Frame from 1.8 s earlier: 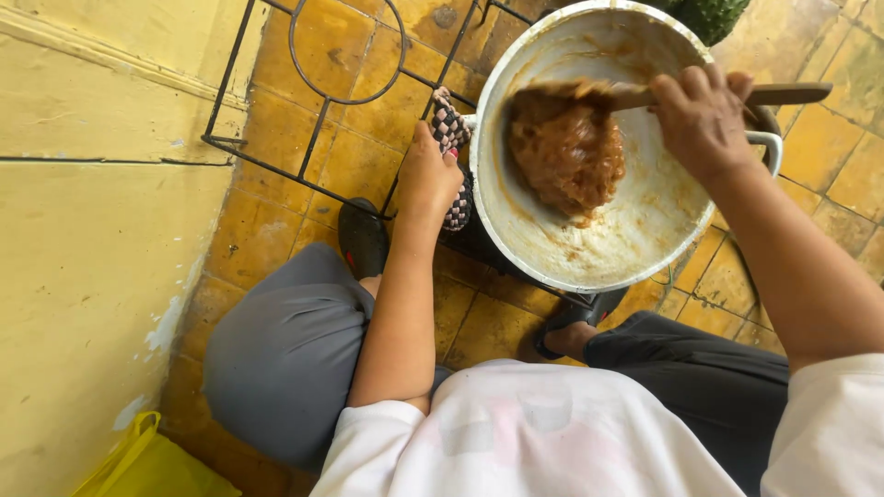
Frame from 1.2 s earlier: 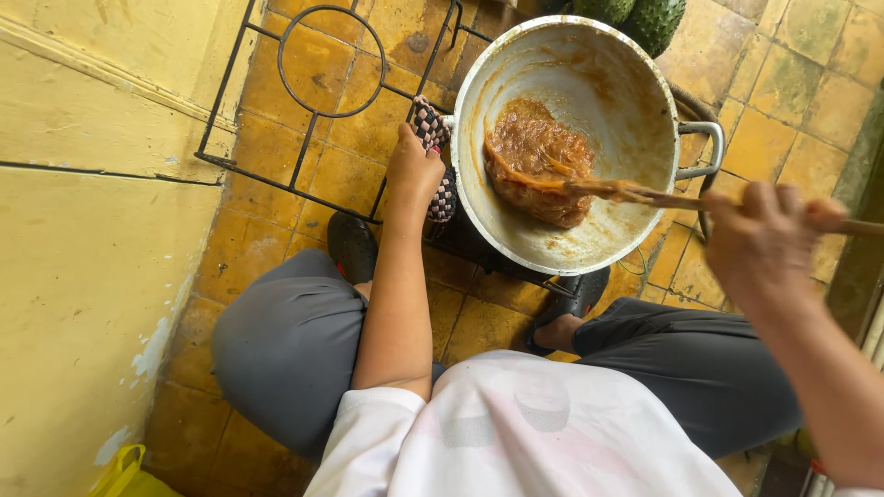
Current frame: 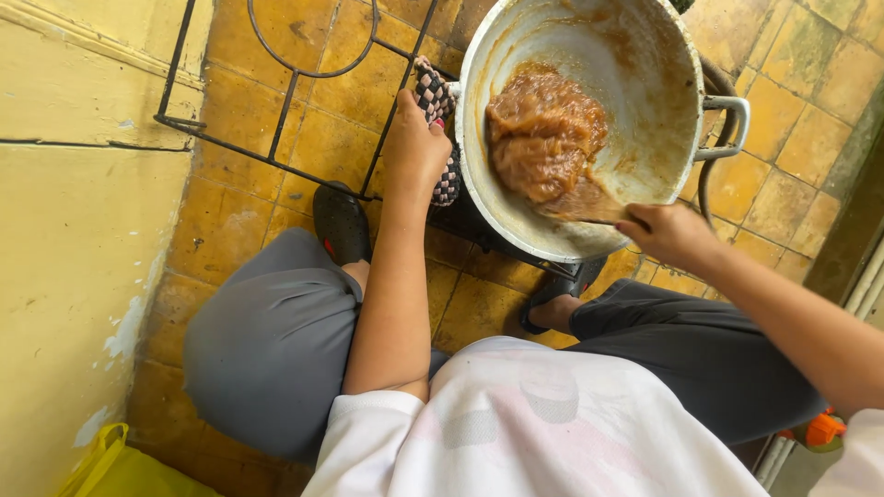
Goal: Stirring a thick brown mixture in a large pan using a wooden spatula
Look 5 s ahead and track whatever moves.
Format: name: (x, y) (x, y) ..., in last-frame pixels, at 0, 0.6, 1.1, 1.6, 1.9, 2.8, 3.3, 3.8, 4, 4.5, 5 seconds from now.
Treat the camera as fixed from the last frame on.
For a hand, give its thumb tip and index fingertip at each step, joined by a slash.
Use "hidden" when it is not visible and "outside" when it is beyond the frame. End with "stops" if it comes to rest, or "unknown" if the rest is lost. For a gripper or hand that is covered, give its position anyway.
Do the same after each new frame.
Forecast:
wooden spatula: (608, 211) (615, 136) (697, 147) (664, 196) (685, 192) (569, 112) (652, 156) (614, 228) (571, 212) (549, 97) (616, 213)
right hand: (618, 226)/(625, 231) (626, 148)/(590, 152) (715, 179)/(651, 189) (692, 217)/(703, 214) (710, 203)/(719, 198) (576, 116)/(543, 130) (665, 169)/(620, 180) (641, 238)/(640, 229) (591, 224)/(586, 214) (551, 103)/(536, 116) (634, 189)/(598, 230)

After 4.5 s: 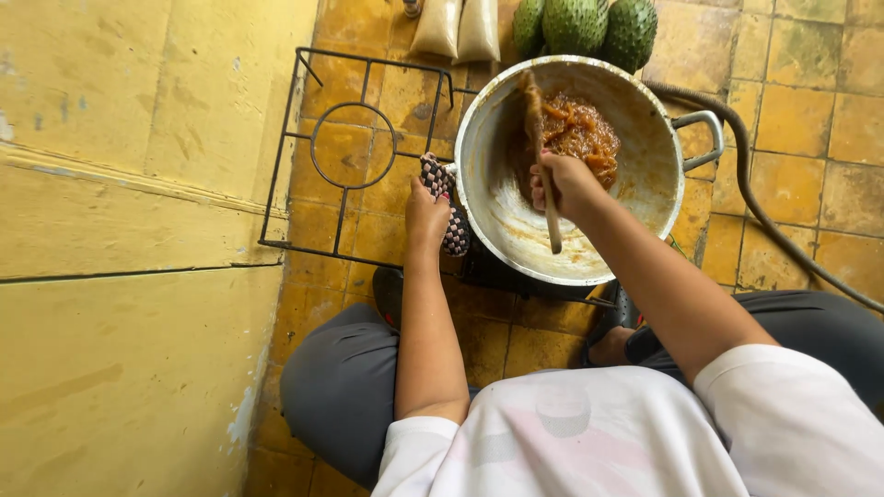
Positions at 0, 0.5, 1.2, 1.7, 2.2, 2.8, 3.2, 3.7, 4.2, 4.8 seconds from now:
wooden spatula: (540, 152) (618, 225) (691, 235) (707, 203) (694, 192) (686, 157) (590, 107) (656, 212) (646, 207) (698, 205)
right hand: (543, 156)/(535, 169) (625, 201)/(607, 245) (738, 240)/(734, 258) (721, 200)/(732, 224) (714, 202)/(716, 217) (695, 164)/(705, 141) (610, 108)/(590, 111) (701, 228)/(664, 209) (693, 237)/(662, 211) (740, 230)/(721, 211)

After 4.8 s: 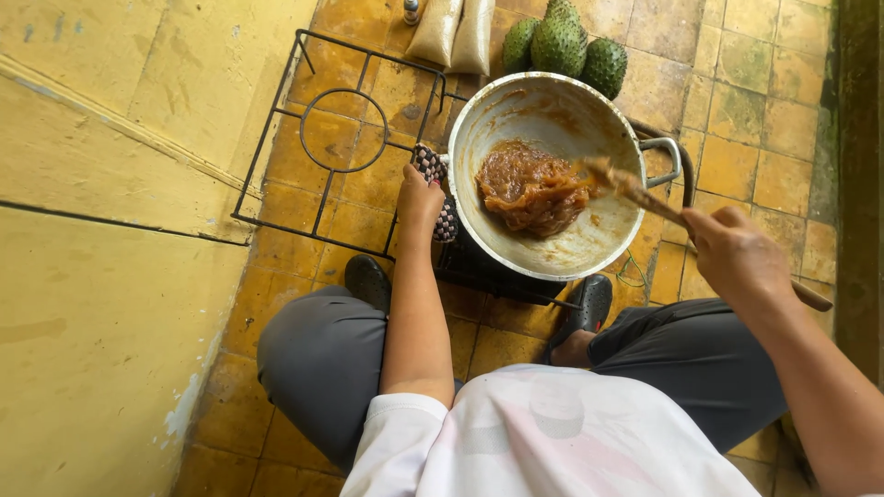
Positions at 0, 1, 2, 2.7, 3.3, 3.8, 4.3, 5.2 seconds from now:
wooden spatula: (663, 208) (660, 194) (647, 142) (566, 137) (643, 206) (673, 198) (659, 190) (624, 153)
right hand: (697, 231)/(682, 215) (668, 209)/(677, 198) (656, 160)/(660, 140) (592, 144)/(569, 129) (694, 225)/(655, 200) (676, 217)/(686, 199) (681, 199)/(677, 208) (633, 174)/(638, 144)

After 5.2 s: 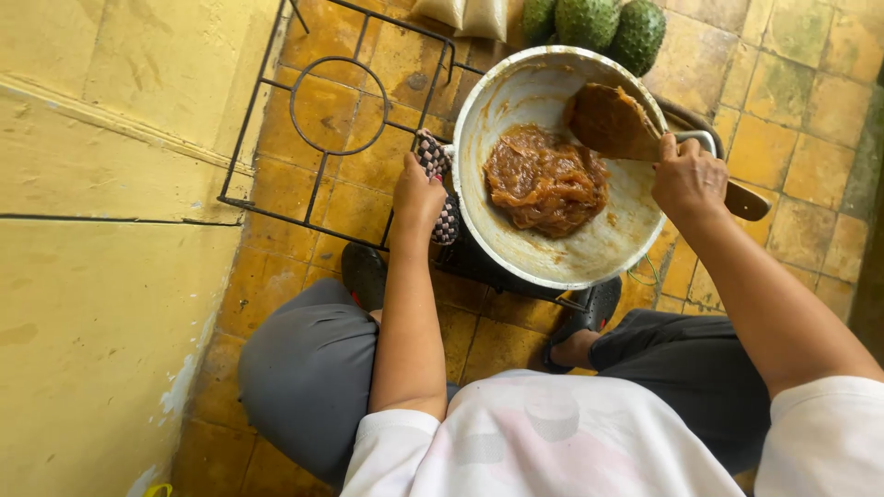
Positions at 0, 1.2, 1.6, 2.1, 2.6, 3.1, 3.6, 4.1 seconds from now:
wooden spatula: (652, 146) (685, 208) (672, 146) (635, 103) (591, 78) (615, 178) (683, 205) (691, 218)
right hand: (660, 171)/(669, 137) (697, 225)/(708, 229) (685, 171)/(695, 168) (656, 118)/(655, 107) (607, 77)/(604, 68) (670, 189)/(633, 173) (715, 220)/(708, 202) (702, 245)/(716, 220)

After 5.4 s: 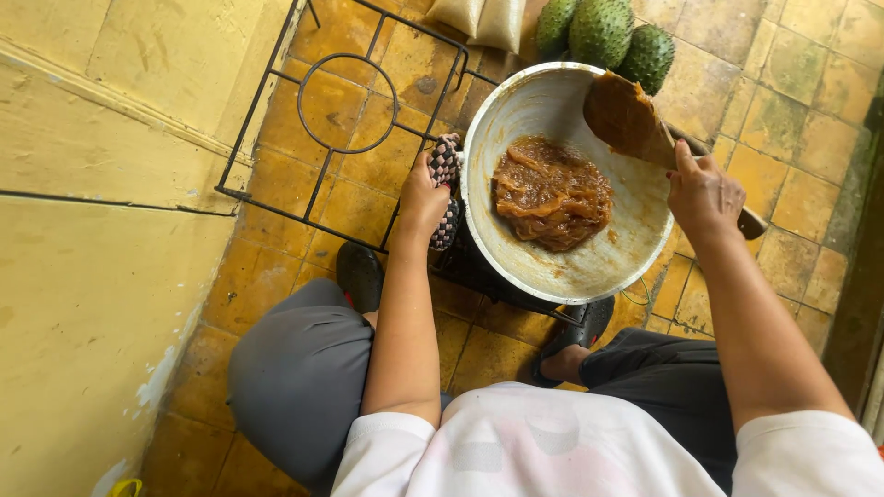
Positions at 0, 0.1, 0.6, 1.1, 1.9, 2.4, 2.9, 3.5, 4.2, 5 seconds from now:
wooden spatula: (659, 146) (650, 132) (608, 102) (621, 160) (724, 227) (715, 210) (731, 224) (677, 226) (684, 262) (638, 263)
left hand: (442, 185)/(435, 155) (442, 187)/(430, 150) (441, 189)/(425, 152) (438, 184)/(437, 156) (445, 177)/(433, 160) (443, 176)/(433, 158) (446, 175)/(432, 155) (444, 175)/(431, 158) (445, 168)/(426, 160) (439, 157)/(416, 153)
right hand: (675, 174)/(681, 139) (667, 158)/(668, 122) (640, 106)/(618, 86) (659, 163)/(633, 144) (749, 247)/(748, 236) (719, 220)/(747, 238) (741, 220)/(764, 244) (696, 226)/(703, 246) (700, 265)/(728, 271) (658, 263)/(690, 266)

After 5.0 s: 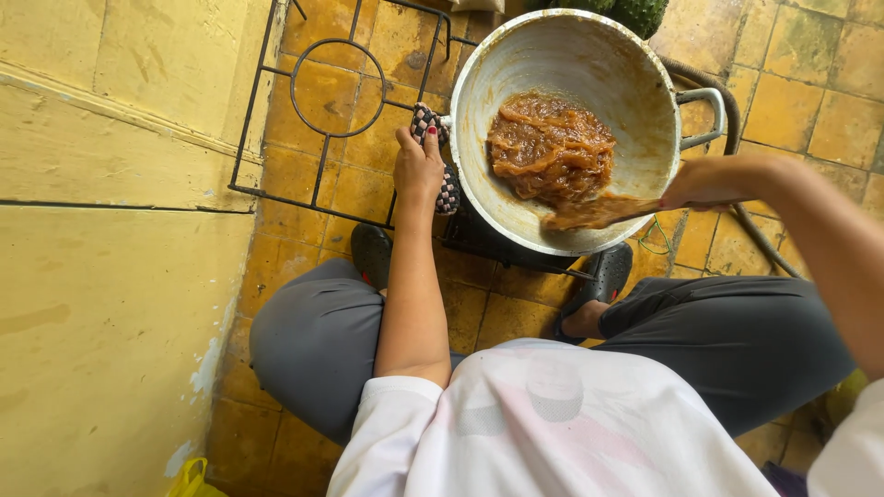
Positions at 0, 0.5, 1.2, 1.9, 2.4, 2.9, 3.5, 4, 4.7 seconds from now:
wooden spatula: (642, 207) (598, 221) (512, 165) (613, 213) (626, 203) (636, 178) (656, 182) (711, 120) (577, 202)
right hand: (663, 205)/(695, 202) (630, 226)/(619, 230) (517, 164)/(509, 180) (629, 197)/(622, 254) (632, 211)/(624, 235) (655, 205)/(653, 218) (684, 196)/(698, 202) (741, 125)/(753, 126) (595, 219)/(602, 221)

